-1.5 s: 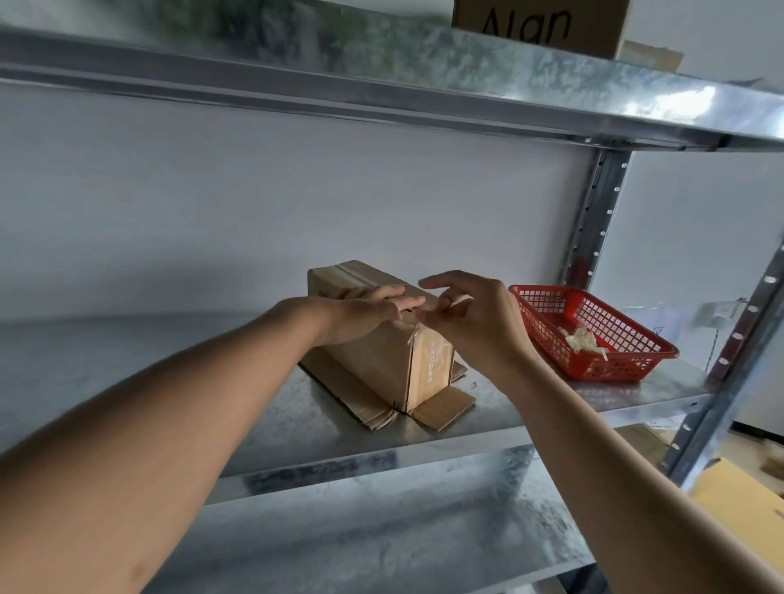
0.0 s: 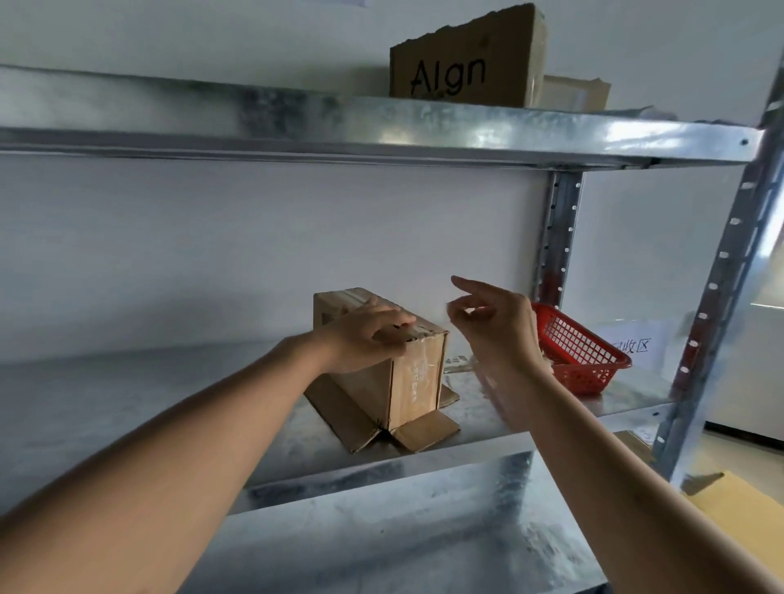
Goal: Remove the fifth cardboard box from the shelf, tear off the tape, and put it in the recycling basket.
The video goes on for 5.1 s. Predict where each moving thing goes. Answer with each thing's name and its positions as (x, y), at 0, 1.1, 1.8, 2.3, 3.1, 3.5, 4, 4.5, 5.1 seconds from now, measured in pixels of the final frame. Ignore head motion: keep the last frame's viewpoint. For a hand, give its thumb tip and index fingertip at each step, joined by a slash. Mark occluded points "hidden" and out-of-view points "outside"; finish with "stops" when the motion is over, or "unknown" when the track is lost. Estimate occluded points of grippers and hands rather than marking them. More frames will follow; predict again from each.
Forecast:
brown cardboard box with white label: (377, 365) (432, 359) (406, 367) (401, 368) (397, 384) (370, 387) (349, 380) stops
strip of clear packing tape: (370, 304) (370, 304) (385, 336) (387, 341) (368, 328) (390, 311) (378, 287) (364, 328) (369, 324)
left hand: (409, 343)/(416, 316) (452, 325)/(459, 312) (457, 340)/(429, 316) (439, 330)/(426, 319) (449, 324)/(381, 316) (376, 370)/(356, 337) (384, 326)/(374, 327) (382, 326)/(377, 325) (376, 325)/(374, 322)
right hand: (455, 307)/(456, 277) (533, 307)/(509, 295) (469, 338)/(459, 325) (467, 330)/(456, 326) (440, 313)/(434, 317) (471, 297)/(469, 297) (467, 261)/(468, 263) (429, 324)/(421, 311) (426, 302)/(414, 307)

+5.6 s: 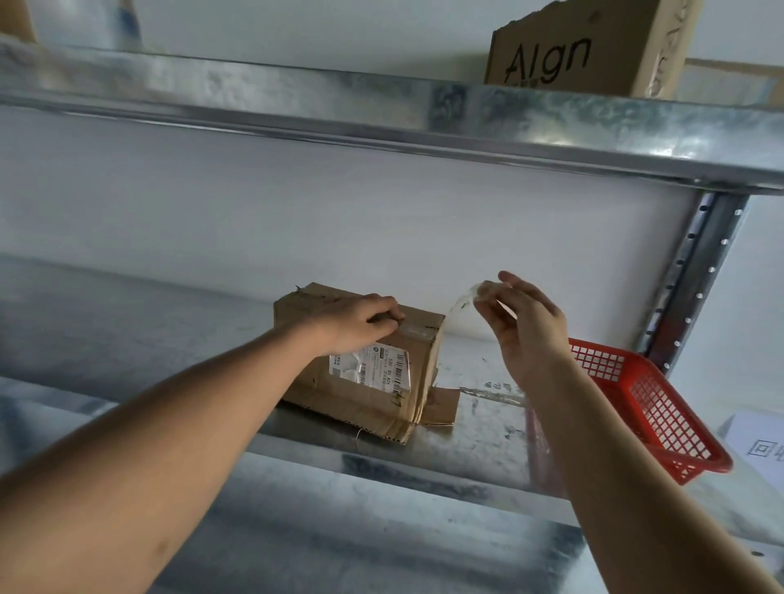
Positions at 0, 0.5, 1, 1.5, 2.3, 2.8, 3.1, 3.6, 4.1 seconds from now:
brown cardboard box with white label: (360, 360) (359, 358) (361, 358) (363, 355) (368, 351) stops
strip of clear packing tape: (461, 305) (433, 323) (434, 337) (440, 371) (432, 338) (436, 338) (456, 340) (449, 356) (425, 376)
right hand: (491, 291)/(497, 277) (445, 322)/(452, 307) (447, 355)/(435, 336) (455, 380)/(437, 370) (451, 338)/(463, 316) (423, 316)/(424, 317) (448, 316)/(444, 319) (458, 335)/(451, 336) (440, 350)/(464, 345)

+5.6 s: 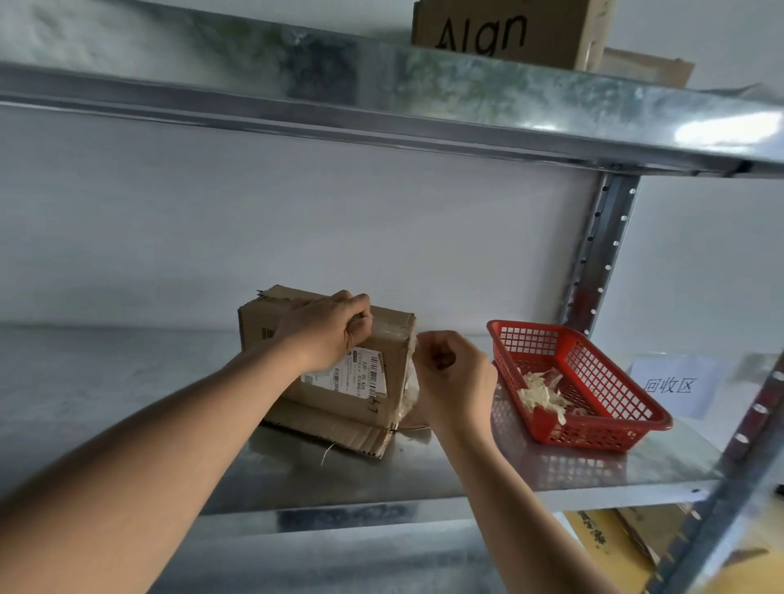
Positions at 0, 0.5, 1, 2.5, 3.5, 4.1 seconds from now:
brown cardboard box with white label: (331, 367) (364, 369) (397, 372) (399, 372) (391, 380) (341, 397)
strip of clear packing tape: (413, 374) (517, 328) (533, 388) (551, 398) (572, 395) (572, 395)
left hand: (366, 315)/(362, 325) (411, 320)/(400, 330) (442, 320)/(434, 331) (442, 323)/(434, 335) (436, 352)/(432, 336) (291, 379)/(224, 283)
right hand: (424, 348)/(414, 348) (516, 321)/(519, 310) (553, 391)/(551, 394) (575, 390)/(582, 386) (465, 323)/(463, 326) (436, 378)/(423, 386)

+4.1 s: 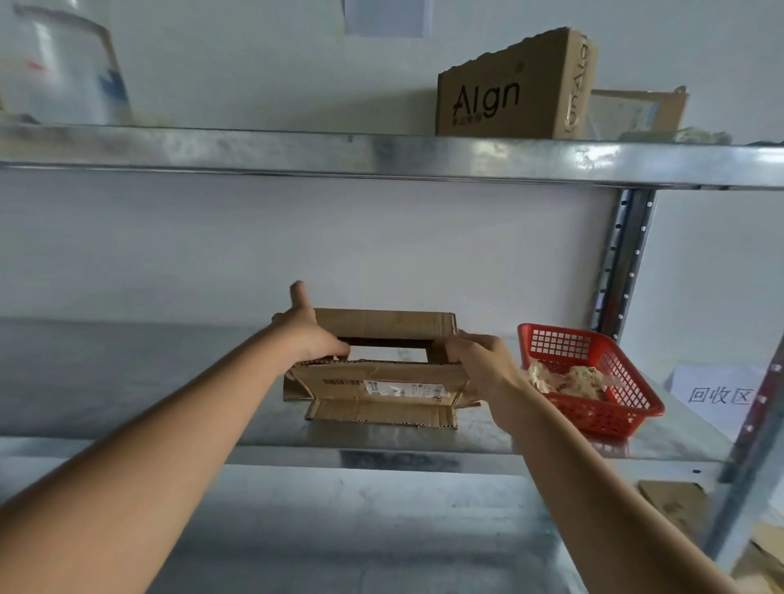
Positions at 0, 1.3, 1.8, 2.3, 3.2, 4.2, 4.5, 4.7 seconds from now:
brown cardboard box with white label: (380, 367) (373, 373) (359, 379) (358, 388) outside outside outside outside
left hand: (345, 355)/(300, 287) (280, 353)/(303, 337) (318, 399)/(279, 313) (314, 345)/(269, 323) (518, 502)/(431, 443) outside outside outside
right hand: (448, 353)/(439, 360) (436, 379)/(474, 316) (469, 362)/(441, 349) (489, 348)/(489, 331) outside outside outside outside

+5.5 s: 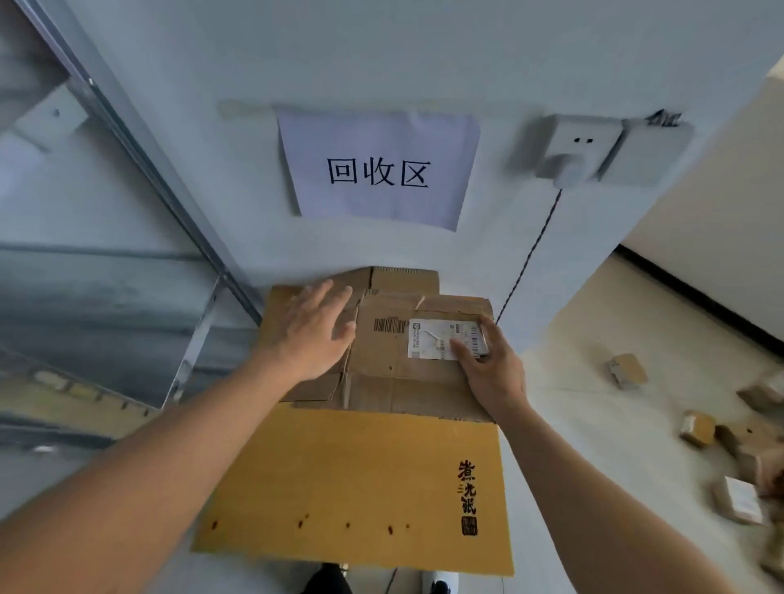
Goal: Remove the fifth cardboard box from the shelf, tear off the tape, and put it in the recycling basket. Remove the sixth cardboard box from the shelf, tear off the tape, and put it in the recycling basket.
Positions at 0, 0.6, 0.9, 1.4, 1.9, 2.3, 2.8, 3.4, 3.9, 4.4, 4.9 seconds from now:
brown cardboard box with white label: (392, 353) (380, 321) (380, 325) (380, 325) (356, 334) stops
left hand: (355, 321)/(347, 284) (360, 326)/(357, 297) (360, 339)/(361, 305) (360, 338)/(361, 305) (358, 332)/(361, 307) (341, 324)/(348, 293) (248, 454)/(243, 375) unknown
right hand: (455, 337)/(480, 315) (422, 310)/(443, 294) (418, 321)/(435, 297) (386, 342)/(397, 308) (388, 323)/(398, 301) (363, 311)/(372, 290) (255, 462)/(278, 373) unknown

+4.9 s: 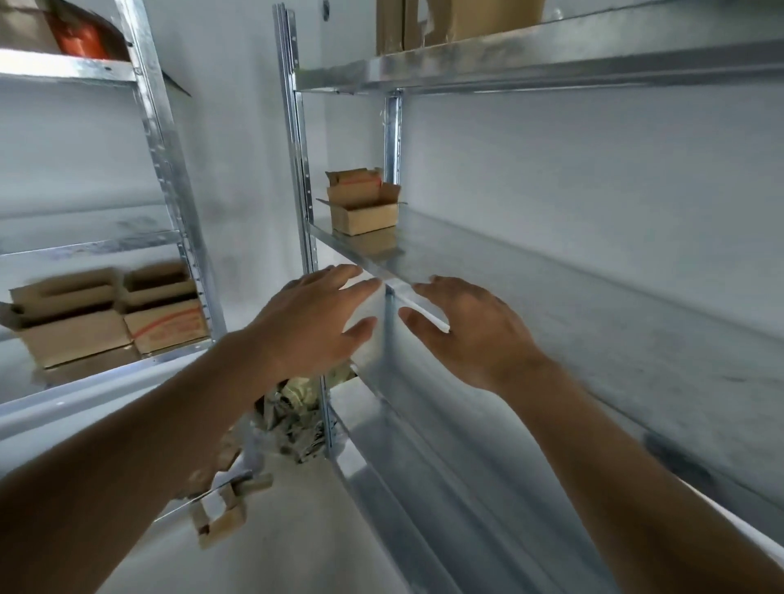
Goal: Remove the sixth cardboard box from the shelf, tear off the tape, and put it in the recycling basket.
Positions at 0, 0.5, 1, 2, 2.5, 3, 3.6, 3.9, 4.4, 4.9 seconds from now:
small plain brown cardboard box: (364, 211) (364, 211) (364, 211) (391, 201) (461, 217) (588, 297) (669, 351) (684, 358) (693, 360) (691, 362)
left hand: (376, 316)/(379, 273) (323, 239)/(329, 219) (323, 221)/(328, 207) (358, 187)/(369, 191) (431, 188)/(447, 194) (582, 279)/(610, 251) (661, 348)/(711, 325) (683, 360)/(734, 331) (688, 363)/(740, 330) (691, 363)/(738, 335)
right hand: (406, 307)/(414, 281) (336, 230)/(348, 224) (332, 207)/(346, 196) (367, 195)/(371, 182) (444, 194)/(463, 196) (594, 300)/(589, 302) (726, 352)/(718, 336) (707, 385)/(733, 355) (753, 377)/(756, 367) (745, 388)/(747, 377)

